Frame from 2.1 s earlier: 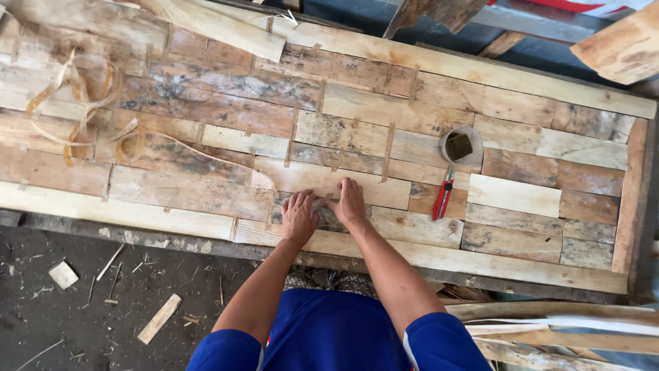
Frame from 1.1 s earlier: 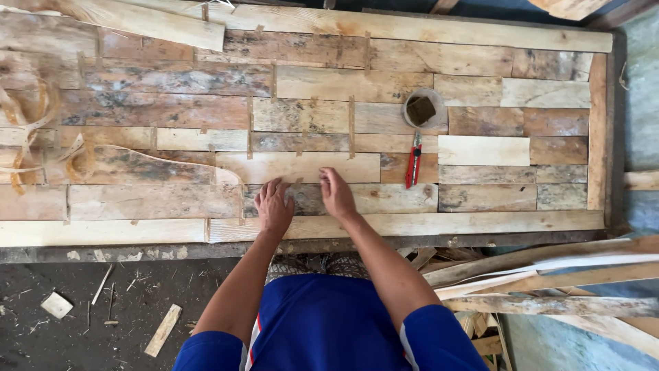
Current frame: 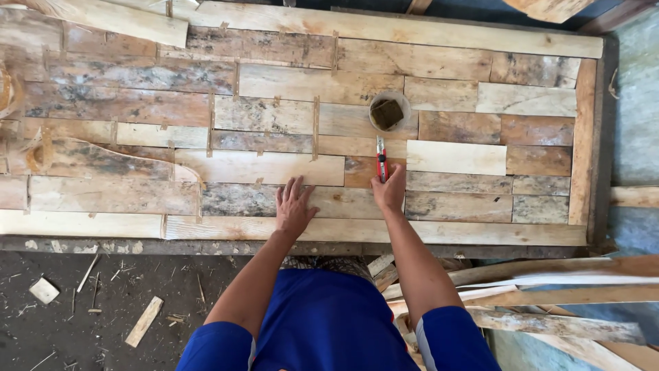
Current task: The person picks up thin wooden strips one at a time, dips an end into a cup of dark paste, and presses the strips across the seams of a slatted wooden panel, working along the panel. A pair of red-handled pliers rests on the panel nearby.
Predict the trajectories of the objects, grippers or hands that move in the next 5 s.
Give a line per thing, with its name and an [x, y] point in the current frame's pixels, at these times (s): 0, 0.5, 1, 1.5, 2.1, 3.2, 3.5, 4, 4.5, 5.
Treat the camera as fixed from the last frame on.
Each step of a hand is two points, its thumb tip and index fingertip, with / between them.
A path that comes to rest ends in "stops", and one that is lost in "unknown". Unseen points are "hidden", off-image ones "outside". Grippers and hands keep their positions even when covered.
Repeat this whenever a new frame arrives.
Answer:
red utility knife: [382, 162] [360, 198] [363, 201] [363, 204] [361, 209] [362, 208] [363, 208] [367, 207] [379, 181] [427, 168]
left hand: [318, 211]/[312, 186] [317, 211]/[314, 185] [316, 208]/[313, 183] [316, 207]/[313, 182] [323, 217]/[314, 181] [313, 202]/[306, 181] [311, 193]/[306, 186] [312, 189]/[309, 185] [373, 195]/[371, 194] [374, 193]/[370, 190]
right hand: [376, 176]/[394, 166] [362, 206]/[366, 197] [364, 209]/[370, 202] [367, 209]/[371, 201] [364, 215]/[367, 207] [362, 213]/[368, 209] [362, 214]/[369, 209] [365, 213]/[371, 208] [377, 191]/[379, 187] [418, 175]/[426, 170]

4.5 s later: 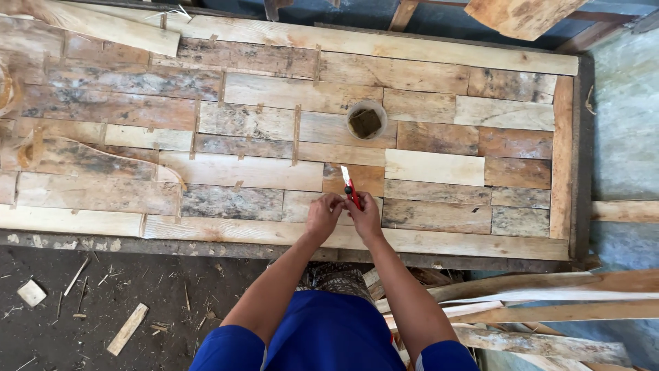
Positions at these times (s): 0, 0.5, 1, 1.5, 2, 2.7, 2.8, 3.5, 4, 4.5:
red utility knife: [350, 190] [398, 179] [404, 176] [391, 187] stops
long tangled tan tape strip: [23, 139] [23, 139] [23, 139] outside outside outside outside outside outside outside
left hand: [342, 203]/[341, 202] [344, 201]/[341, 198] [299, 192]/[298, 190] [181, 182]/[170, 184] [207, 174]/[210, 174] [211, 173]/[212, 173] [210, 173]/[211, 172] [217, 171]/[220, 170] [215, 171]/[218, 169] [211, 171]/[215, 169]
right hand: [348, 199]/[351, 196] [391, 186]/[399, 181] [393, 183]/[411, 174] [312, 174]/[311, 166] [213, 179]/[217, 169] [286, 173]/[281, 171] [293, 167]/[295, 167] [213, 173]/[217, 158] stops

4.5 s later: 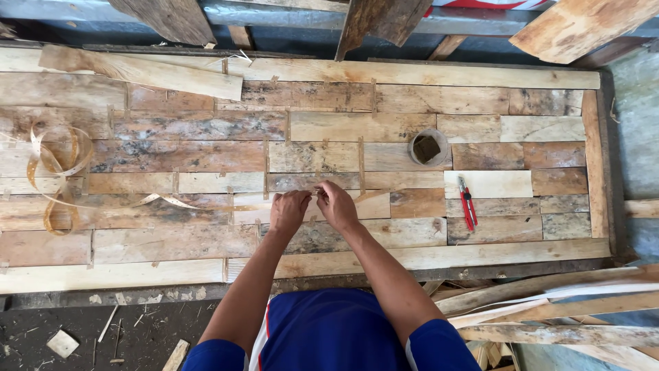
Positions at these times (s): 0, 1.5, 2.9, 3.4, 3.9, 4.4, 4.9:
long tangled tan tape strip: [60, 177] [94, 170] stops
short tan tape strip: hidden [352, 194] [414, 147] [414, 146] [415, 148] [395, 164] [398, 170]
left hand: [309, 198]/[310, 196] [354, 196]/[353, 197] [412, 155]/[402, 168] [410, 155]/[403, 161] [410, 155]/[399, 165] [392, 168]/[384, 182] [387, 183]/[381, 196]
right hand: [317, 197]/[316, 186] [363, 176]/[374, 164] [410, 150]/[430, 140] [410, 148]/[431, 142] [409, 149]/[435, 140] [411, 144]/[425, 145] [424, 134]/[428, 143]

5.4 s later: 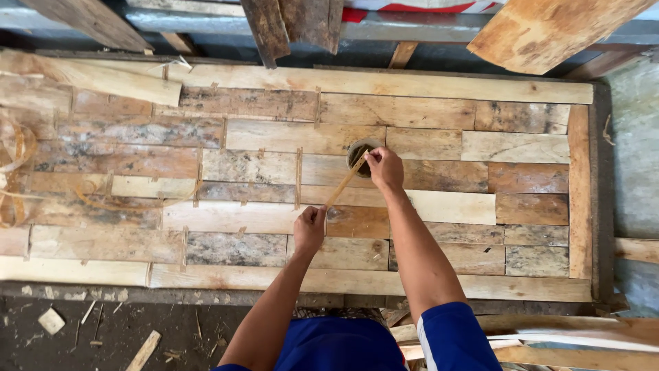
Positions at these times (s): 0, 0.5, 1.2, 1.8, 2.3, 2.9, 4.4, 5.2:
short tan tape strip: [339, 190] [333, 233] [330, 257] [331, 258] [330, 265] stops
left hand: [324, 206]/[320, 219] [329, 251]/[328, 258] [329, 273]/[327, 280] [332, 273]/[329, 280] [322, 237]/[320, 217] [322, 242]/[323, 211] [325, 245]/[322, 211] [321, 235]/[324, 211]
right hand: [365, 155]/[370, 156] [346, 184]/[350, 183] [333, 205]/[338, 205] [333, 205]/[338, 205] [332, 206]/[338, 203] [337, 202]/[344, 201] [331, 214]/[346, 211] [331, 218]/[348, 209]

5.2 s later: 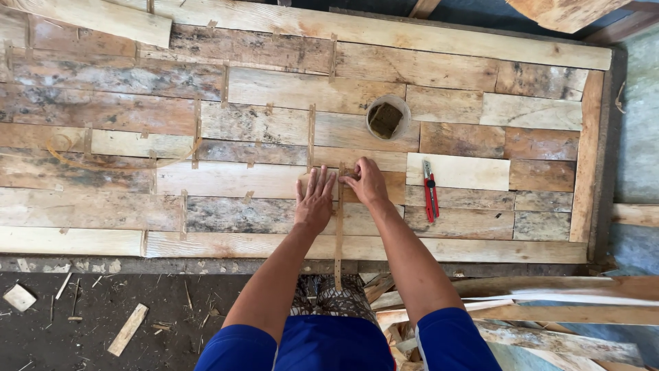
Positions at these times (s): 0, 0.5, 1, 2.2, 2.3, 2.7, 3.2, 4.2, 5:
left hand: [329, 197]/[333, 172] [329, 197]/[333, 171] [330, 194]/[333, 169] [329, 194]/[333, 170] [329, 193]/[334, 170] [329, 196]/[333, 171] [328, 194]/[332, 170] [330, 202]/[332, 174] [340, 234]/[333, 236]
right hand: [339, 180]/[358, 170] [340, 188]/[355, 170] [340, 200]/[352, 171] [340, 176]/[356, 181] [339, 169]/[356, 179] [337, 163]/[358, 179] [340, 158]/[356, 178] [336, 208]/[350, 189] [339, 201]/[349, 190]

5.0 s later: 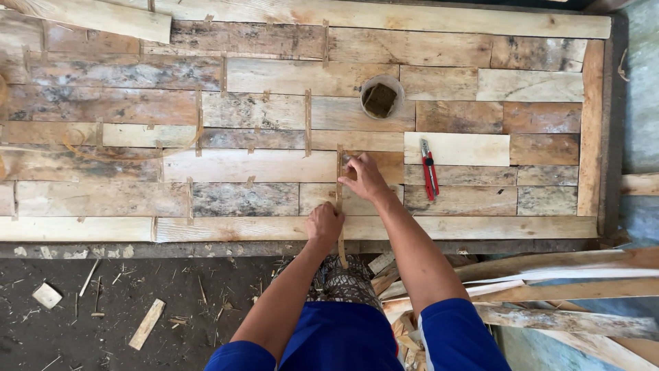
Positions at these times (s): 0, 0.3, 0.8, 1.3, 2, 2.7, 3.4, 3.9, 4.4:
short tan tape strip: [340, 206] [342, 203] [341, 197] [341, 208] [327, 214] [301, 154] [302, 162] [303, 163] [311, 171]
left hand: [342, 215]/[335, 217] [344, 213]/[338, 214] [350, 208]/[346, 210] [349, 213]/[347, 216] [330, 191]/[328, 192] [301, 150]/[302, 155] [301, 146]/[302, 151] [298, 143]/[301, 149] [306, 145]/[310, 145]
right hand: [339, 181]/[349, 171] [339, 189]/[353, 173] [337, 192]/[351, 171] [337, 189]/[352, 173] [347, 165]/[352, 159] [304, 127]/[310, 102] [308, 125]/[311, 101] [322, 151]/[323, 129] [323, 151]/[323, 133]

